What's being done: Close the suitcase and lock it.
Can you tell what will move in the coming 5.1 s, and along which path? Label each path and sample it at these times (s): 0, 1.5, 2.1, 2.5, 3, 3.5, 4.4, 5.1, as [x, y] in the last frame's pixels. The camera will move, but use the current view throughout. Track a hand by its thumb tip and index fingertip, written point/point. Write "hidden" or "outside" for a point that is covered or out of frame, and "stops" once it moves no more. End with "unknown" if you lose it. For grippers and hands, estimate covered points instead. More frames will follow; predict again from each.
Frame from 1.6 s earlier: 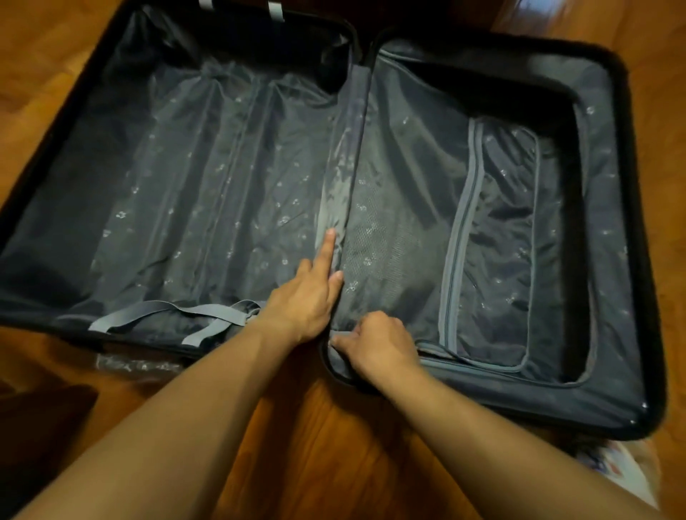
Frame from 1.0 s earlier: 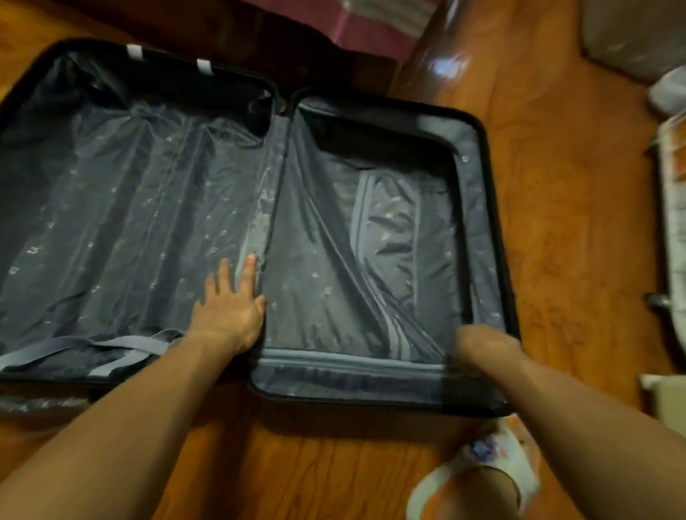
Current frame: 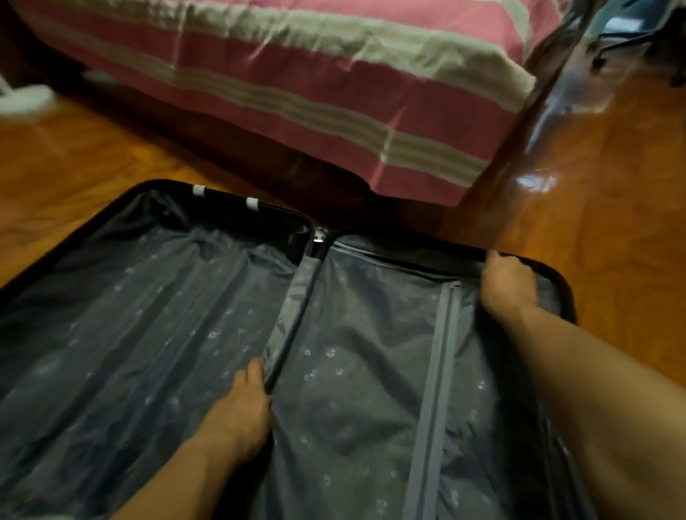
black hard-shell suitcase: [284, 370] [341, 404] [292, 378] [355, 435] [364, 511] [392, 485] [356, 500] [345, 516]
left hand: [274, 389]/[261, 360] [164, 340]/[175, 302] [131, 356]/[134, 340] [125, 350]/[109, 328] [264, 405]/[266, 408] [254, 426]/[249, 408] [245, 368]/[263, 367] [229, 395]/[234, 397]
right hand: [501, 273]/[495, 270] [351, 321]/[358, 295] [272, 257]/[285, 226] [281, 417]/[293, 398] [263, 477]/[264, 416] outside [242, 405]/[228, 426] [225, 454]/[222, 456]

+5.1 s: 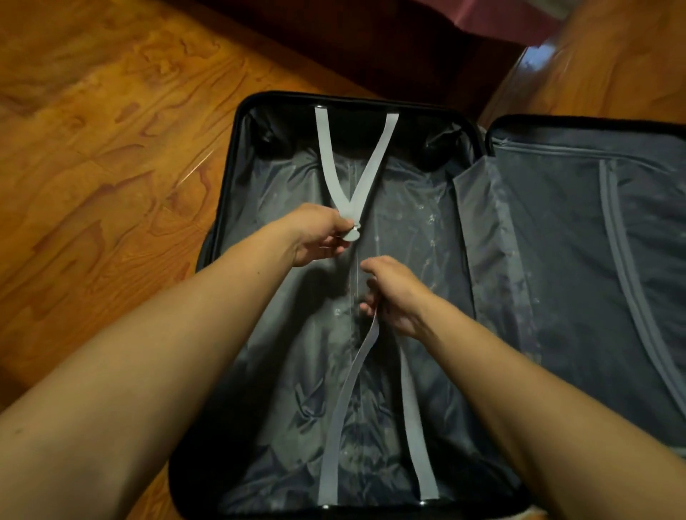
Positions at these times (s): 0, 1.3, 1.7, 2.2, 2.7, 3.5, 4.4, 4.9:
black hard-shell suitcase: [450, 306] [455, 282] [455, 284] [456, 282] [426, 287] [404, 124] [486, 297] [477, 267]
left hand: [351, 229]/[357, 229] [366, 235]/[374, 241] [367, 232]/[368, 246] [363, 236]/[365, 245] [227, 296]/[202, 283] unknown
right hand: [361, 270]/[359, 271] [370, 257]/[372, 250] [371, 264]/[366, 255] [374, 272]/[373, 261] [430, 235]/[430, 224] outside outside outside/[469, 422]

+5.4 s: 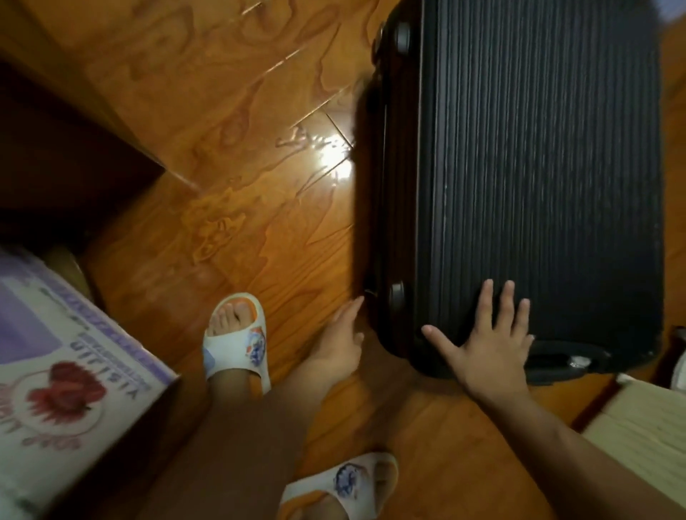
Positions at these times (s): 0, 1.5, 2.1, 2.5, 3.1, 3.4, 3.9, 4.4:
black hard-shell suitcase: [520, 182] [517, 253] [546, 173] [517, 187] [585, 233] [549, 210] [556, 261] [556, 272]
left hand: [358, 332]/[362, 296] [359, 364]/[364, 370] [360, 327]/[363, 340] [368, 348]/[373, 343] [308, 267]/[304, 263] [349, 159]/[356, 148] [399, 269]/[401, 241] [399, 247]/[398, 256]
right hand: [428, 325]/[490, 280] [514, 377]/[480, 373] [536, 323]/[498, 331] [510, 340]/[490, 336] [483, 259]/[512, 234] [420, 170]/[485, 105] [476, 184]/[501, 152] [460, 157]/[460, 165]

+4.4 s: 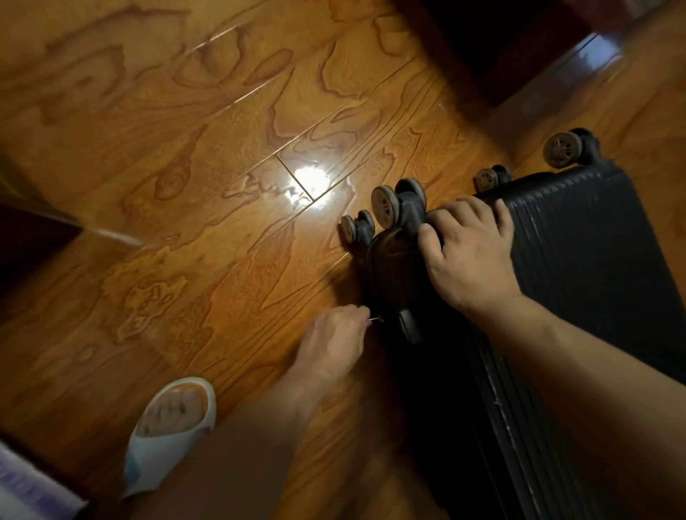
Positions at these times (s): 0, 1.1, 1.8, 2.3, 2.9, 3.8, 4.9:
black hard-shell suitcase: [547, 359] [463, 410] [485, 431] outside hidden hidden hidden
left hand: [366, 317]/[364, 327] [245, 420]/[254, 411] [252, 439]/[260, 427] [179, 480]/[210, 481] unknown
right hand: [428, 225]/[429, 229] [223, 449]/[276, 388] [434, 229]/[483, 205] outside unknown

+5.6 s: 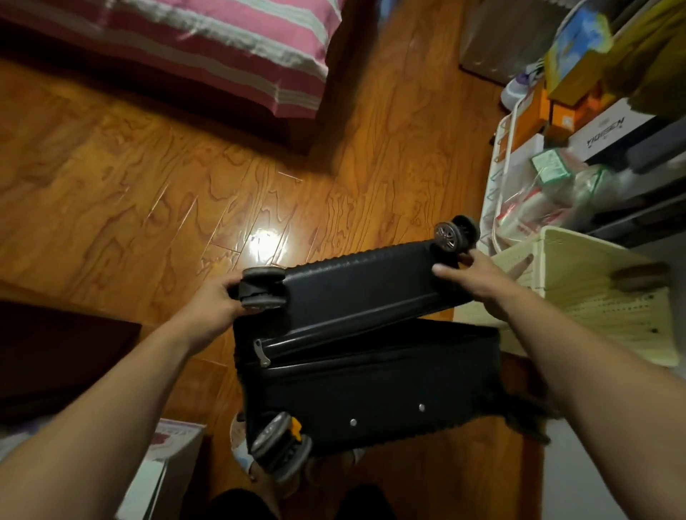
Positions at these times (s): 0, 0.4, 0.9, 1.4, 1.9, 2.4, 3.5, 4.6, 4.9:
black hard-shell suitcase: [370, 348] [348, 369] [346, 338] [347, 330] [345, 337] [357, 313] [334, 318] [269, 306] [266, 302]
left hand: [267, 305]/[272, 286] [263, 410]/[202, 357] [261, 303]/[221, 285] [238, 263]/[234, 268] [230, 266]/[226, 274] [242, 255]/[239, 266] [311, 303]/[301, 309] [159, 288]/[167, 293] [139, 278]/[140, 289]
right hand: [433, 266]/[453, 251] [409, 260]/[438, 270] [431, 298]/[449, 298] [431, 284]/[451, 283] [436, 287]/[453, 307] [481, 289]/[463, 307] [453, 291]/[437, 304] [341, 351]/[341, 317] [335, 355]/[332, 332]

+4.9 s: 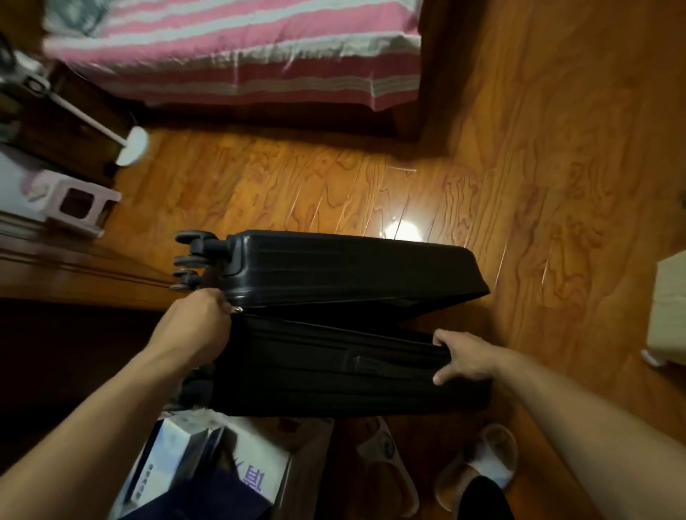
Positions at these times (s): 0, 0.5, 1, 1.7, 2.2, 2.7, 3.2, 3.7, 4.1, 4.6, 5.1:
black hard-shell suitcase: [343, 324] [446, 302] [387, 262] [383, 248] [398, 235] [435, 191] [429, 223] [440, 223] [440, 230] [438, 229] [435, 225]
left hand: [220, 311]/[222, 321] [271, 276]/[274, 282] [339, 244]/[341, 247] [418, 302]/[428, 273] [378, 248]/[393, 229] [323, 158]/[315, 142] [330, 233]/[301, 215] [329, 222]/[300, 206] [334, 233]/[300, 220] stops
right hand: [434, 382]/[432, 353] [474, 355]/[486, 317] [420, 273]/[439, 250] [535, 352]/[546, 328] [560, 360]/[567, 315] [544, 197]/[526, 172] [539, 202]/[530, 161] [653, 142]/[652, 166] [651, 133]/[654, 141] [664, 133]/[659, 153] [640, 120]/[651, 145]

